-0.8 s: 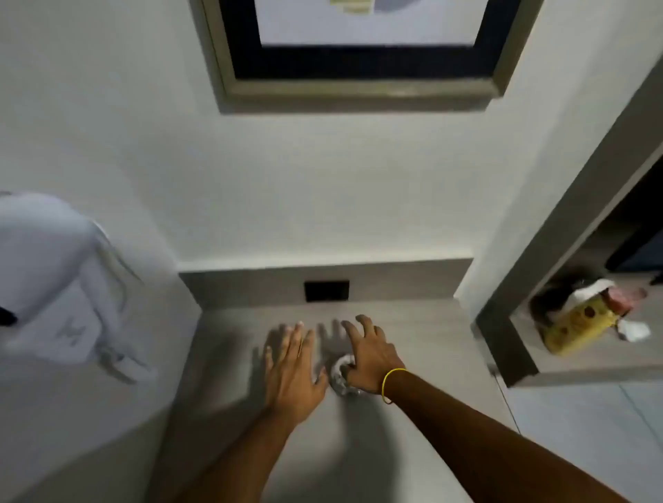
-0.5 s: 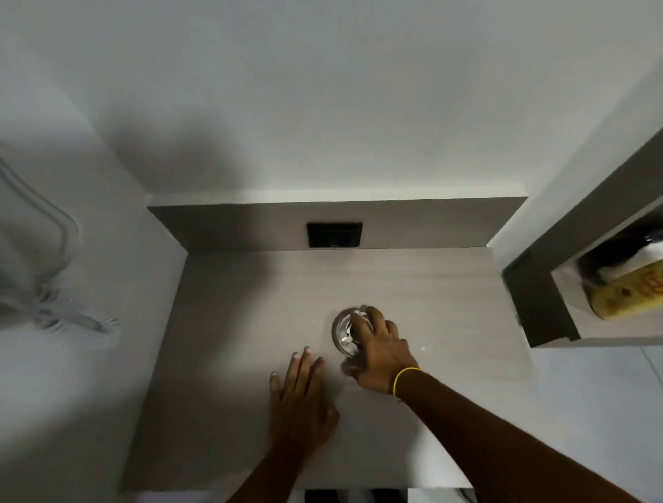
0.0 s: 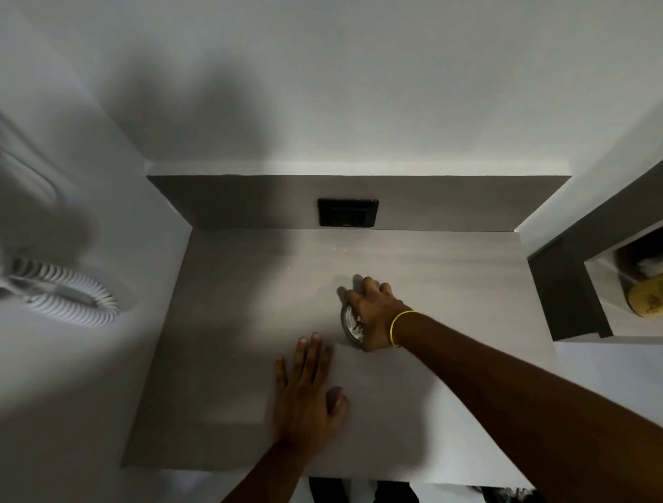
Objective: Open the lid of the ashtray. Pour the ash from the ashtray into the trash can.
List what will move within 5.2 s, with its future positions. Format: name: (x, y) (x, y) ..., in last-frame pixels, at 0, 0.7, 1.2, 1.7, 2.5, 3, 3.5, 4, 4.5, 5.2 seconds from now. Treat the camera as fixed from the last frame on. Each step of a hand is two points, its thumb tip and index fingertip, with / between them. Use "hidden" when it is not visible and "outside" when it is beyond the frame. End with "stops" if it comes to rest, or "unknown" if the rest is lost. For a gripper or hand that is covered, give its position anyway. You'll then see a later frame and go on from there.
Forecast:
round steel ashtray lid with center hole: (359, 322) (358, 325) (358, 329) (361, 329) (426, 334) (438, 333) stops
round steel ashtray bowl: hidden hidden hidden hidden (373, 322) (367, 323) (486, 344) outside (592, 502) (561, 487)
left hand: (340, 400)/(329, 348) (341, 397)/(328, 348) (339, 396)/(327, 349) (341, 394)/(327, 347) (343, 394)/(327, 349) (341, 394)/(328, 350) (472, 460)/(479, 412) (557, 492)/(586, 459) (549, 487)/(582, 458) (550, 488)/(584, 459)
right hand: (362, 347)/(348, 295) (368, 351)/(340, 295) (371, 353)/(340, 299) (376, 354)/(342, 295) (423, 364)/(418, 303) (380, 317)/(375, 296) (509, 357)/(503, 326) outside outside/(599, 475) (559, 499)/(559, 468)

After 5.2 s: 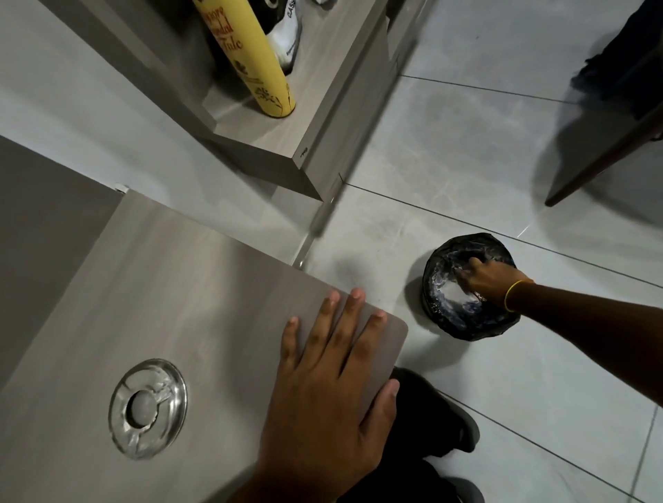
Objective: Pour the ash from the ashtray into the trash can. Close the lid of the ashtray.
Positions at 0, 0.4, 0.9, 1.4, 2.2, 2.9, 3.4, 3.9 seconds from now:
round steel ashtray lid with center hole: (147, 409) (147, 409) (147, 409) (147, 409) (147, 409) (136, 422) outside outside
round steel ashtray bowl: (466, 278) (459, 279) (473, 275) (255, 299) outside outside outside hidden
left hand: (388, 383)/(374, 310) (387, 385)/(373, 312) (388, 387)/(376, 317) (394, 395)/(355, 338) outside outside outside outside
right hand: (479, 283)/(456, 262) (477, 286)/(443, 267) (494, 284)/(502, 276) (375, 277)/(345, 268) (105, 500)/(106, 497) (116, 497)/(77, 418) outside outside

